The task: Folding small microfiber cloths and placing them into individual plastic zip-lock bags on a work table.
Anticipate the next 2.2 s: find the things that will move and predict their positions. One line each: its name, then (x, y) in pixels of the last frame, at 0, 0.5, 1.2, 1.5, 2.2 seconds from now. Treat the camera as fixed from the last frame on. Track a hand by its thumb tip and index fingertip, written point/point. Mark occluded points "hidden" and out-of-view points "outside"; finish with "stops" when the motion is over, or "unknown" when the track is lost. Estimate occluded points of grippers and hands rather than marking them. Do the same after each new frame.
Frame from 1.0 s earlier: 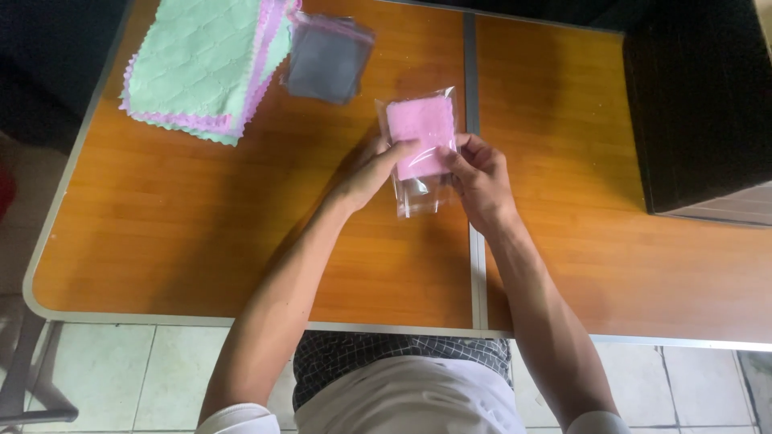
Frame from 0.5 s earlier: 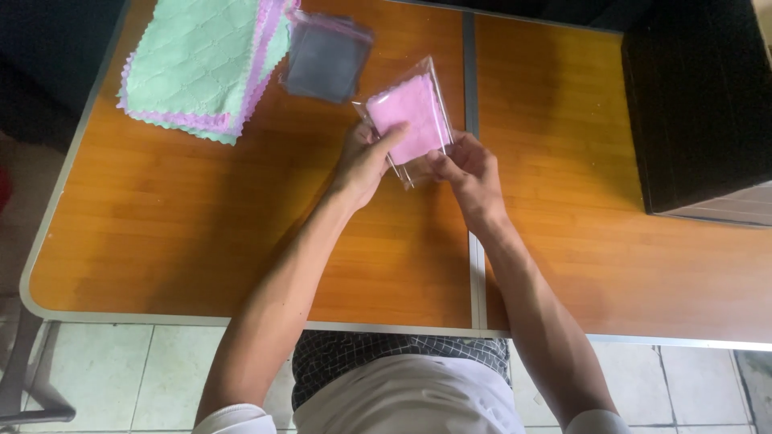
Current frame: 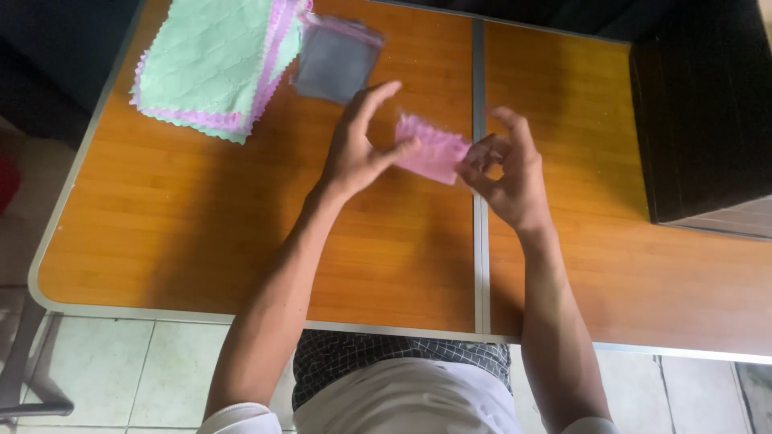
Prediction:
clear plastic bag with folded pink cloth: (432, 151) (428, 149) (440, 164) (447, 157) (441, 176)
left hand: (422, 146)/(404, 90) (433, 139)/(423, 131) (438, 142)/(438, 127) (455, 152)/(449, 137) (441, 152)/(441, 139)
right hand: (456, 168)/(486, 109) (463, 158)/(510, 97) (473, 136)/(464, 150) (475, 139)/(472, 161) (468, 147)/(466, 149)

